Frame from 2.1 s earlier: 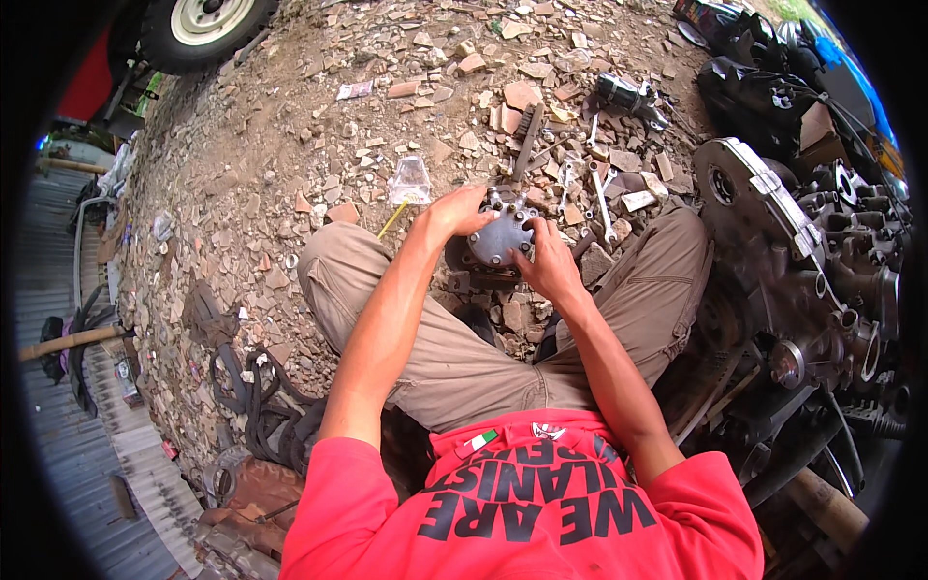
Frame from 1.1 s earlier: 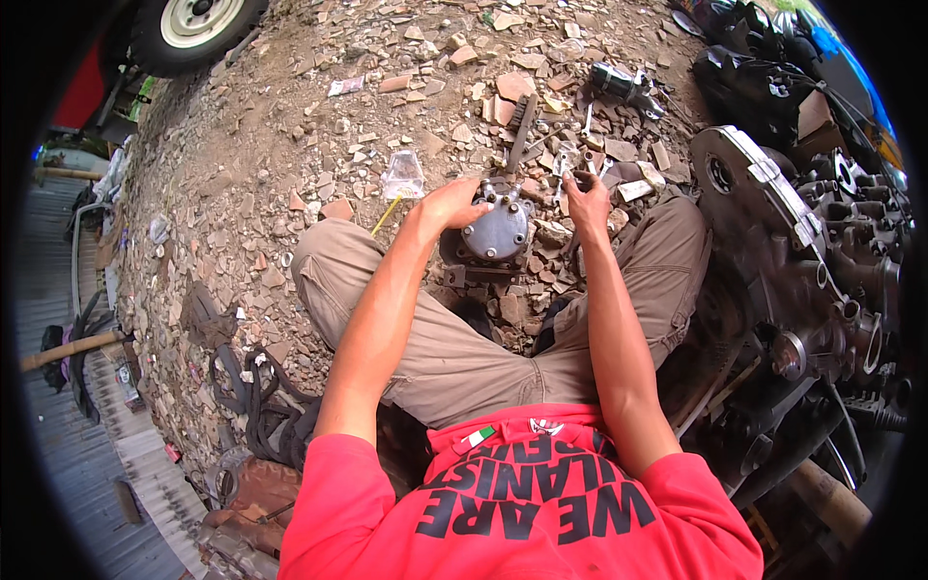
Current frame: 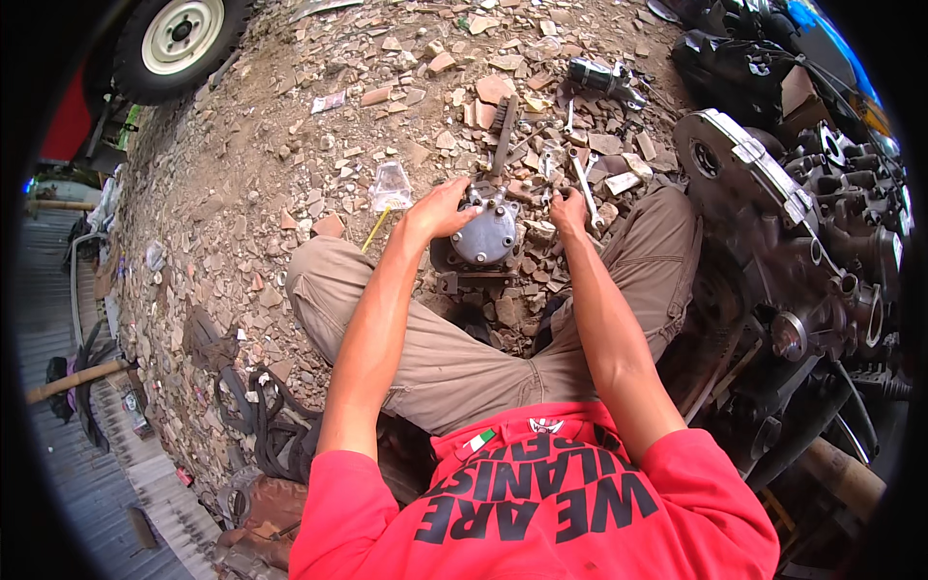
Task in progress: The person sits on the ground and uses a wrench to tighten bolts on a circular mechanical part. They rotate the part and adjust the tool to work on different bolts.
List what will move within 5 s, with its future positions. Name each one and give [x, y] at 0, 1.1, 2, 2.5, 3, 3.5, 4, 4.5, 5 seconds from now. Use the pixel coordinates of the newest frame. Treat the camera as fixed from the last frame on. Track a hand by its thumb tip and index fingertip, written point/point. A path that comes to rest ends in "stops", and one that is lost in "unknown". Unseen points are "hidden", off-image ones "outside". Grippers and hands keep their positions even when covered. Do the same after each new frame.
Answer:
silver combination wrench: [548, 177] [548, 177] [545, 187] [533, 202] [521, 208] [519, 223] [513, 229] [514, 241] [511, 245]
left hand: [482, 210]/[469, 176] [463, 224]/[452, 194] [466, 222]/[453, 193] [487, 197]/[475, 171] [487, 199]/[492, 193] [484, 196]/[478, 188] [484, 188]/[470, 184] [500, 173]/[488, 182] [482, 190]/[470, 192]
right hand: [556, 188]/[560, 190] [536, 194]/[555, 197] [535, 169]/[544, 174] [577, 141]/[567, 159] [569, 180]/[556, 186] [528, 229]/[535, 236] [517, 233]/[524, 240] [516, 247]/[526, 267] [510, 249]/[522, 277]

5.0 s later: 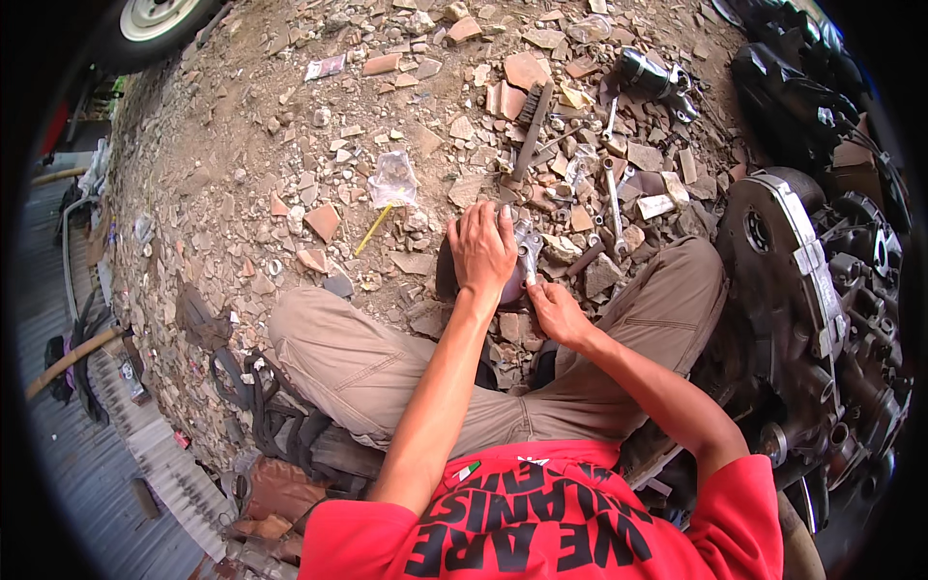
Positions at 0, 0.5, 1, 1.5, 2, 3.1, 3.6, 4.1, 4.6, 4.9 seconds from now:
round metal mechanical part with bolted cover: [508, 267] [510, 265] [509, 264] [502, 261] [503, 259] [496, 259] [494, 269] [495, 275] [470, 266] [488, 268]
silver combination wrench: [529, 271] [530, 270] [531, 268] [533, 268] [536, 266] [529, 257] [528, 267] [525, 272] [538, 271] [564, 233]
left hand: [506, 211]/[490, 205] [501, 221]/[489, 214] [496, 218]/[481, 209] [460, 240]/[452, 234] [466, 244]/[459, 232] [440, 245]/[447, 253] [434, 238]/[448, 265] [434, 243]/[447, 269] [448, 205]/[444, 227] [454, 207]/[447, 232]
right hand: [528, 280]/[536, 310] [529, 282]/[545, 315] [528, 278]/[542, 304] [529, 278]/[545, 303] [534, 280]/[553, 309] [530, 262]/[548, 292] [530, 268]/[544, 304] [527, 269]/[549, 307] [556, 272]/[587, 303] [571, 235]/[584, 272]

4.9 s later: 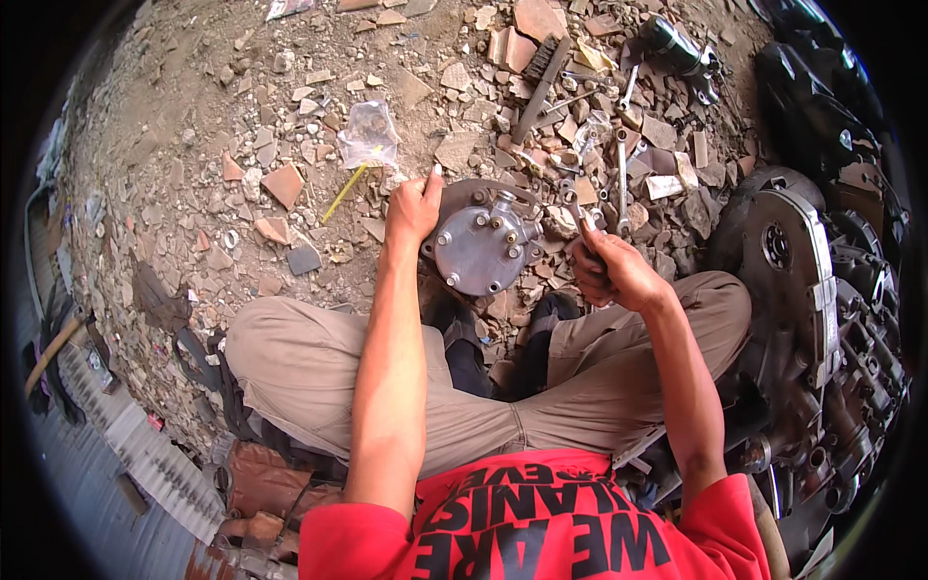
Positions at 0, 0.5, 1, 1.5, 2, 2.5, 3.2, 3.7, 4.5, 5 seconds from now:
silver combination wrench: [581, 222] [584, 209] [519, 266] [509, 250] [507, 264] [556, 212] [541, 243] [501, 265] [509, 265] [552, 198]
left hand: [441, 171]/[430, 198] [435, 162]/[426, 163] [502, 237]/[496, 224] [507, 223]/[498, 216] [517, 226]/[503, 217] [511, 225]/[497, 216] [494, 233]/[490, 214] [500, 225]/[489, 218] [508, 222]/[493, 222] [511, 225]/[498, 223]
right hand: [587, 223]/[596, 267] [583, 199]/[561, 227] [519, 270]/[496, 287] [509, 258]/[487, 283] [495, 290]/[485, 299] [602, 195]/[592, 193] [573, 252]/[569, 256] [495, 304]/[500, 302] [500, 305]/[493, 303] [594, 168]/[580, 179]

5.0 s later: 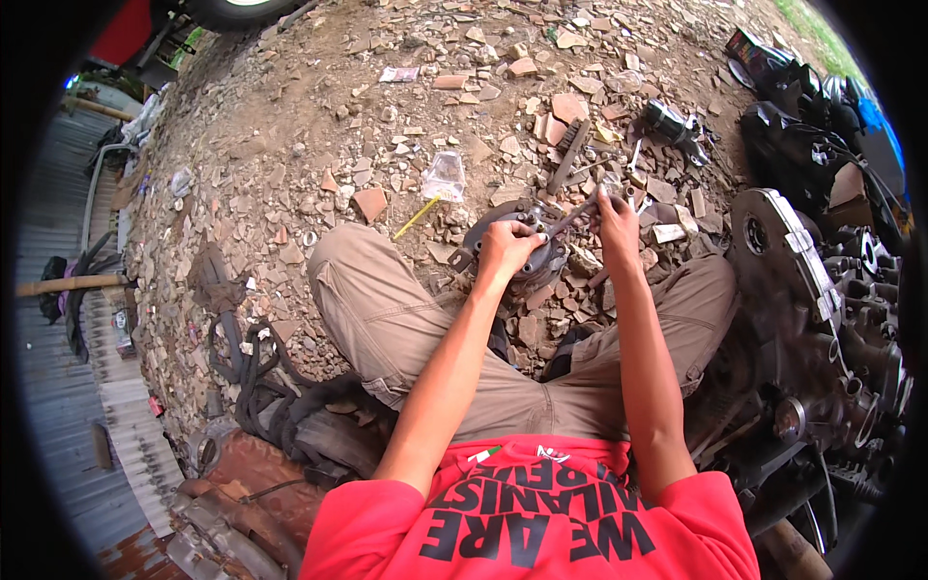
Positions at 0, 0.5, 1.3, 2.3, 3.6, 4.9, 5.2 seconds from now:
silver combination wrench: [573, 217] [565, 217] [558, 264] [560, 262] [580, 229] [557, 209] [559, 211]
right hand: [599, 191]/[592, 204] [582, 191]/[578, 200] [574, 283]/[574, 294] [578, 280]/[569, 294] [607, 211]/[597, 223] [562, 170]/[570, 197] [579, 172]/[571, 199]

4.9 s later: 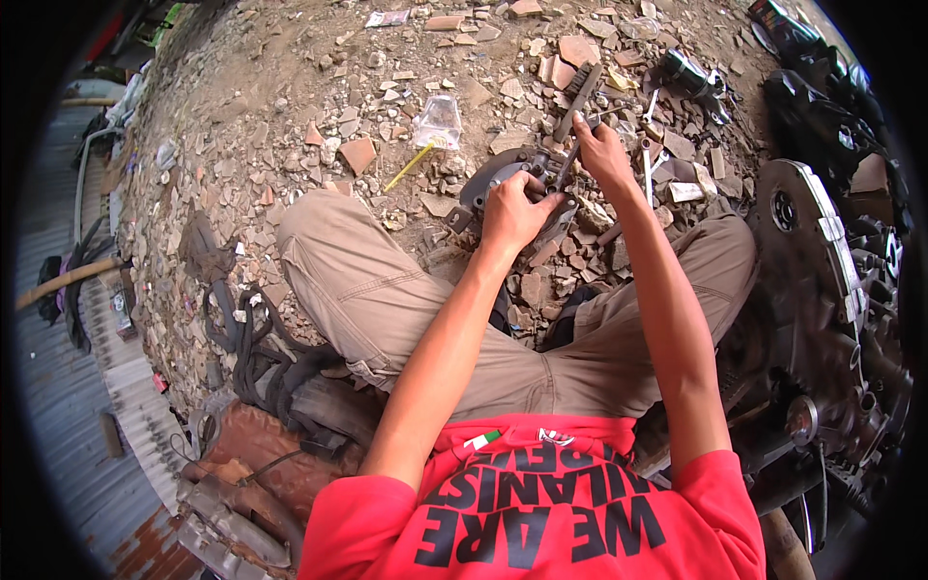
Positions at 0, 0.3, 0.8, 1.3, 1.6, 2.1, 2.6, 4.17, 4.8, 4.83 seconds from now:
silver combination wrench: [570, 159] [572, 161] [748, 156] hidden hidden hidden hidden [516, 213] [505, 197] [505, 199]
left hand: [562, 199]/[537, 195] [557, 191]/[540, 187] [701, 66]/[698, 68] unknown
right hand: [575, 116]/[584, 146] [596, 119]/[585, 148] [793, 193]/[773, 174] unknown

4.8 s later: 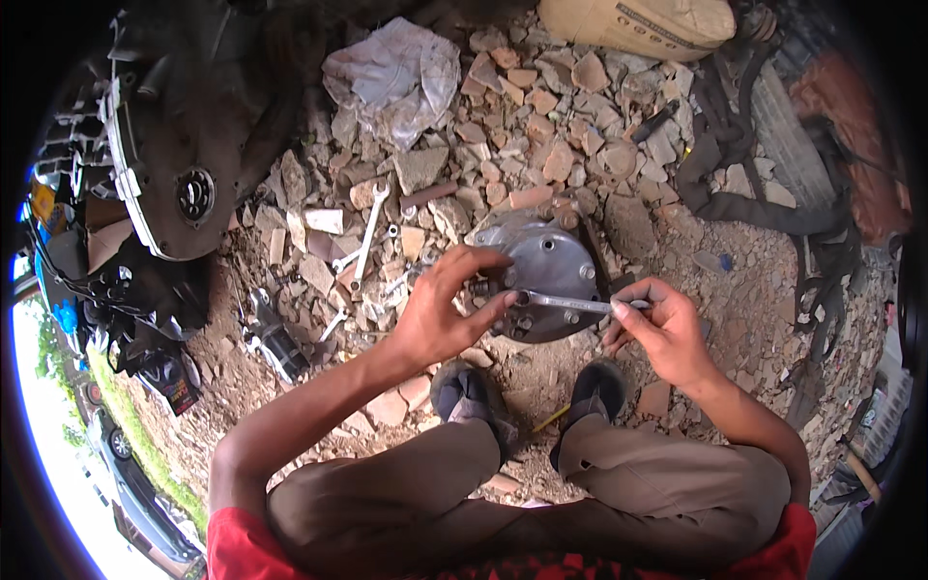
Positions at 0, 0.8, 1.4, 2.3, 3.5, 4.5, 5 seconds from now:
silver combination wrench: [573, 303] [559, 289] [565, 241] [500, 217] [531, 218] [563, 292] [550, 230]
left hand: [508, 299]/[506, 265] [514, 278]/[501, 275] [520, 280]/[501, 271] [502, 273]/[493, 264] [513, 280]/[502, 265] [524, 277]/[520, 258] [524, 277]/[505, 267]
right hand: [623, 307]/[618, 303] [599, 305]/[603, 302] [606, 205]/[608, 220] [488, 183]/[493, 188] [532, 162]/[536, 180] [594, 305]/[595, 304] [578, 183]/[582, 195]

